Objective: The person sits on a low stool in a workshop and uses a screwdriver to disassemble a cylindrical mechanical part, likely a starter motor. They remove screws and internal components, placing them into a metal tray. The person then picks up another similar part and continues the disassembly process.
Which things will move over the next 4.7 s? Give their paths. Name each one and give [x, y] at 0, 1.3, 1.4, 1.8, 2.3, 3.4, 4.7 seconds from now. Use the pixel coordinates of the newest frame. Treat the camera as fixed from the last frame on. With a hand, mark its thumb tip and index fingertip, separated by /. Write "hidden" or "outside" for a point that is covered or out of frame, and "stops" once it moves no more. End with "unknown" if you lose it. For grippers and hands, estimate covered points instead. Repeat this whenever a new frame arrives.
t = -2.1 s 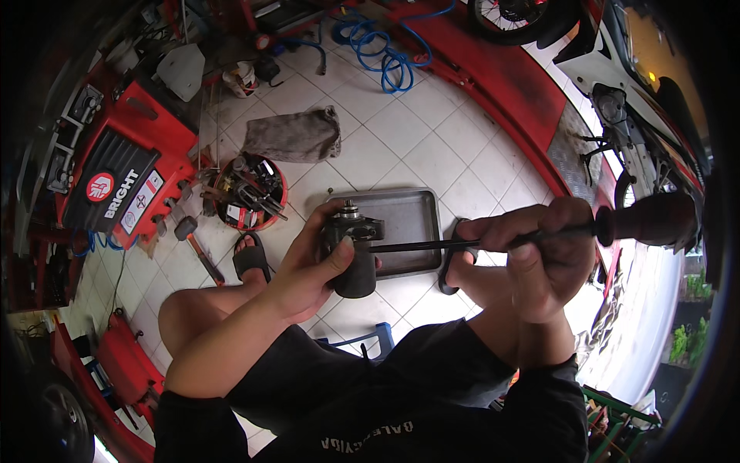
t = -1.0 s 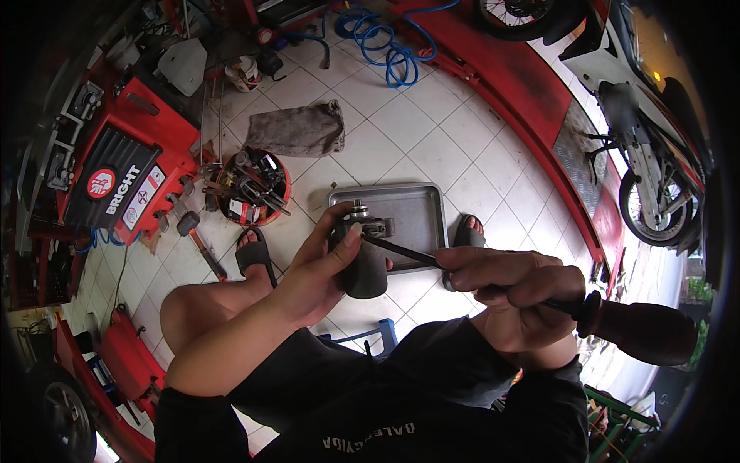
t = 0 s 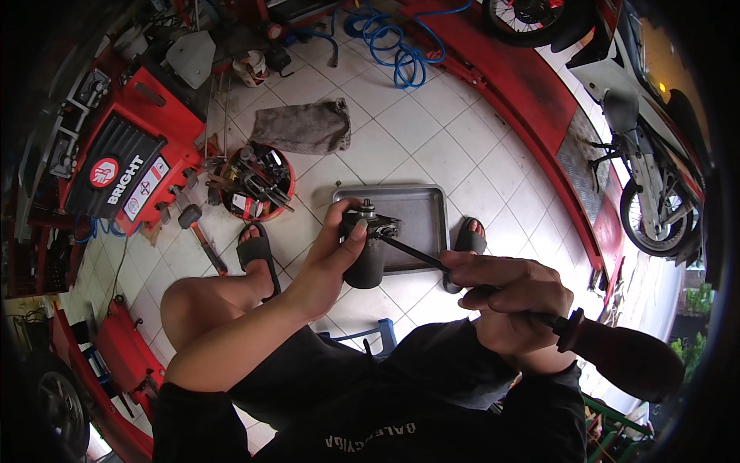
dark cylindrical starter motor: [365, 249] [374, 263] [374, 264] [377, 267] [379, 270] [383, 281] [380, 280]
red screwdriver handle: [624, 359] [642, 299] [639, 304] [641, 280] [637, 236] [634, 226] [629, 331]
long black screwdriver shaft: [467, 278] [475, 262] [474, 264] [478, 257] [476, 245] [512, 248] [505, 293]
left hand: [361, 225]/[362, 204] [372, 231]/[379, 224] [372, 231]/[378, 225] [374, 235]/[381, 223] [378, 239]/[385, 229] [389, 249]/[393, 242] [382, 250]/[389, 236]
right hand: [467, 296]/[494, 289] [443, 262]/[462, 249] [438, 263]/[465, 248] [437, 262]/[454, 205] [468, 254]/[488, 165] [466, 258]/[456, 255] [456, 271]/[462, 288]

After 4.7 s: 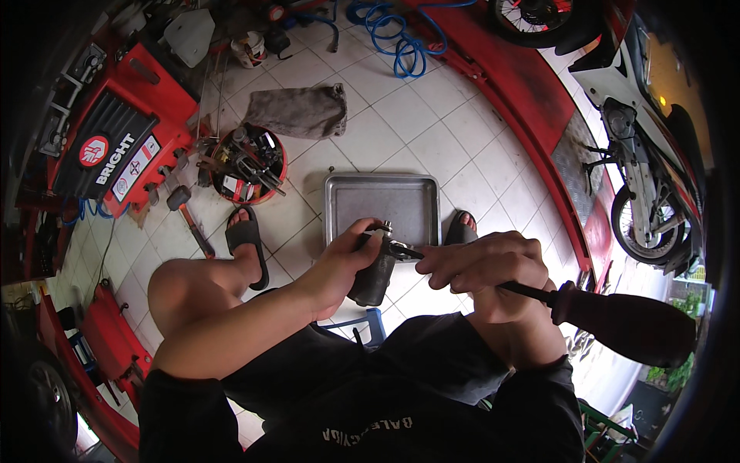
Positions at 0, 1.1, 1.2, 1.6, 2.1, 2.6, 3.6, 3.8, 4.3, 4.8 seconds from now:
dark cylindrical starter motor: [373, 269] [371, 256] [371, 253] [384, 230] [351, 248] [346, 277] [308, 199] [307, 192] [317, 193] [309, 184]
red screwdriver handle: [629, 326] [626, 300] [624, 291] [611, 188] [519, 130] [406, 149] [528, 299] [493, 354] [463, 353] [431, 357]
long black screwdriver shaft: [509, 285] [503, 264] [501, 256] [495, 140] [463, 187] [449, 187] [402, 189] [363, 217] [364, 230] [349, 232]
left hand: [378, 238]/[384, 223] [365, 220]/[378, 214] [363, 216]/[378, 211] [341, 178]/[402, 176] [389, 284]/[356, 189] [383, 304]/[350, 230] [267, 149]/[318, 172] [268, 141]/[318, 167] [282, 140]/[331, 171] [280, 140]/[315, 149]
right hand: [459, 261]/[465, 278] [462, 248]/[464, 257] [462, 245]/[465, 253] [504, 137]/[499, 130] [455, 146]/[447, 165] [426, 186]/[431, 178] [439, 272]/[455, 238] [421, 300]/[426, 285] [414, 300]/[403, 278] [399, 306]/[384, 286]

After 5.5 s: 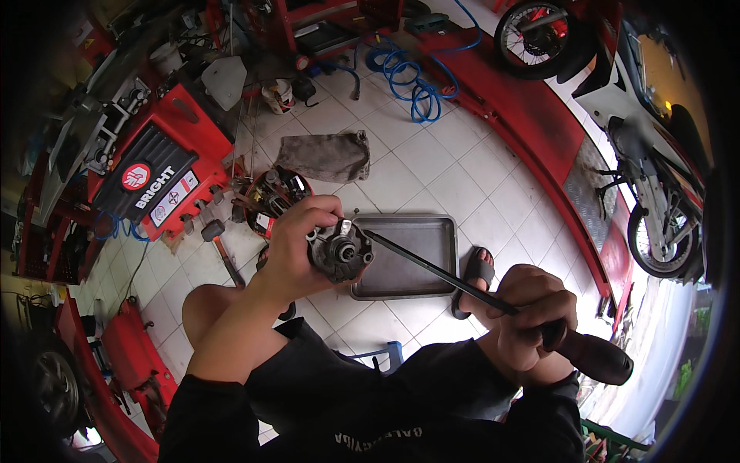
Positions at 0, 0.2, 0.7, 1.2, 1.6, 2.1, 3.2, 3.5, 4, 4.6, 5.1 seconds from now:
dark cylindrical starter motor: [341, 251] [344, 257] [355, 261] [353, 263] [350, 251] [343, 228] [397, 258] [384, 250] [401, 250] stops
red screwdriver handle: [592, 354] [593, 366] [580, 352] [595, 289] [553, 271] [387, 244] [416, 243] [391, 243] [396, 258] [475, 167] [546, 214]
long black screwdriver shaft: [444, 275] [443, 291] [440, 294] [462, 204] [432, 256] hidden [420, 301] [430, 293] [444, 280] [455, 252] [477, 185]
left hand: [367, 258]/[332, 215] [365, 263]/[339, 223] [367, 267]/[355, 230] [373, 273]/[350, 226] [379, 274]/[348, 214] [326, 193]/[355, 198] [345, 219]/[340, 184] [368, 215]/[357, 183] [380, 259]/[380, 236] [379, 245]/[379, 218] [363, 256]/[359, 234]
right hand: [518, 343]/[515, 315] [506, 359]/[510, 329] [472, 340]/[485, 316] [549, 271]/[526, 246] [467, 272]/[460, 246] [373, 275]/[395, 249] [403, 256]/[407, 267] [391, 261]/[400, 257] [407, 266]/[414, 251] [465, 189]/[472, 190] [534, 236]/[515, 187]

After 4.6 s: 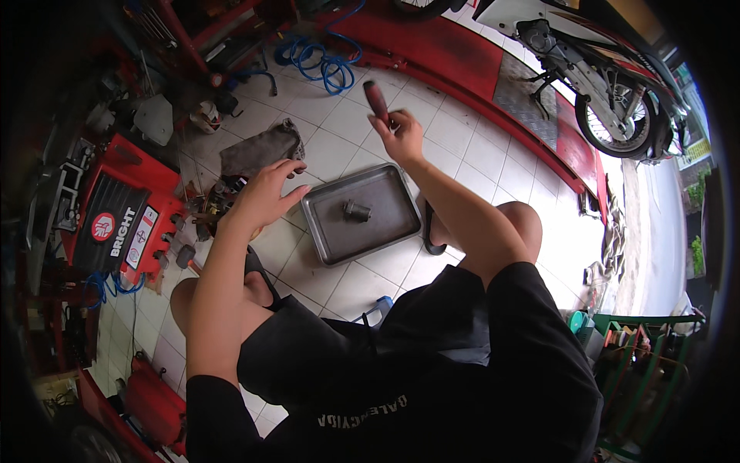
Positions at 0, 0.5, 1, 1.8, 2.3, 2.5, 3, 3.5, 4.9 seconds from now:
red screwdriver handle: [376, 101] [438, 99] [383, 143] [332, 193] [336, 178] [331, 180] [328, 178] [325, 179] [292, 174]
long black screwdriver shaft: [391, 182] [357, 99] [360, 76] [368, 131] [371, 114] [378, 116] [383, 122] [378, 121] [427, 87]
left hand: [307, 192]/[301, 170] [300, 209]/[292, 194] [325, 203]/[317, 185] [326, 213]/[328, 217] [326, 200]/[330, 205] [334, 193]/[333, 197] [332, 191]/[325, 185] [330, 193]/[325, 184] [297, 183]/[289, 169]
right hand: [373, 122]/[383, 122] [434, 122]/[397, 90] [383, 122]/[369, 107] [349, 160]/[339, 171] [357, 136]/[349, 145] [356, 142]/[351, 152] [356, 145]/[352, 156] [353, 144]/[349, 156] [423, 88]/[411, 93]

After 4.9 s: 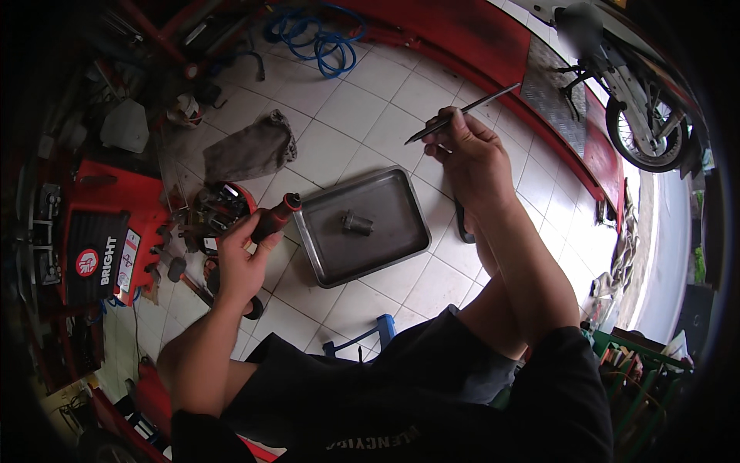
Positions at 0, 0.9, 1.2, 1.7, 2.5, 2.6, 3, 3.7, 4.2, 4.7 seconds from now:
red screwdriver handle: [272, 220] [306, 236] [309, 237] [310, 237] [309, 240] [309, 240] [310, 238] [325, 255] [340, 262] [346, 282]
long black screwdriver shaft: [462, 112] [402, 155] [404, 157] [406, 158] [404, 161] [406, 161] [418, 160] [421, 162] [398, 153] [429, 209]
left hand: [279, 234]/[268, 212] [307, 251]/[297, 218] [310, 252]/[299, 218] [310, 253]/[300, 218] [313, 255]/[301, 220] [313, 255]/[302, 220] [313, 254]/[303, 221] [327, 276]/[323, 255] [333, 278]/[346, 277] [344, 296]/[346, 292]
right hand: [457, 113]/[437, 118] [394, 167]/[382, 184] [396, 170]/[386, 187] [393, 175]/[379, 185] [392, 181]/[378, 190] [393, 181]/[379, 189] [390, 194]/[382, 197] [366, 222]/[358, 213] [389, 175]/[367, 159] [459, 132]/[458, 182]

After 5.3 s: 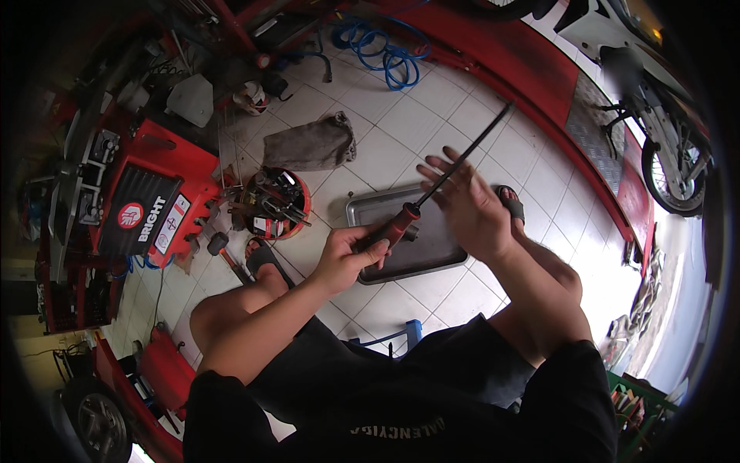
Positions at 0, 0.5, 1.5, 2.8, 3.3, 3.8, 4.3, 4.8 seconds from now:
dark cylindrical starter motor: [408, 231] [408, 231] [408, 231] [408, 231] [408, 231] [409, 236] [408, 224] [287, 218]
red screwdriver handle: [391, 230] [423, 217] [406, 305] [474, 182] [495, 159] [498, 187] [503, 163] [448, 247]
long black screwdriver shaft: [464, 156] [464, 146] [359, 226] [488, 113] [516, 94] [520, 114] [486, 80] [389, 155]
left hand: [386, 243]/[393, 241] [411, 260]/[403, 238] [330, 188]/[366, 186] [377, 277]/[373, 266] [377, 260]/[378, 236] [396, 245]/[401, 227] [388, 192]/[395, 203] [247, 193]/[291, 190]
right hand: [472, 179]/[443, 157] [436, 207]/[422, 201] [393, 291]/[392, 291] [467, 163]/[462, 159] [498, 181]/[480, 183] [499, 225]/[491, 207] [499, 177]/[490, 159] [414, 216]/[408, 216]

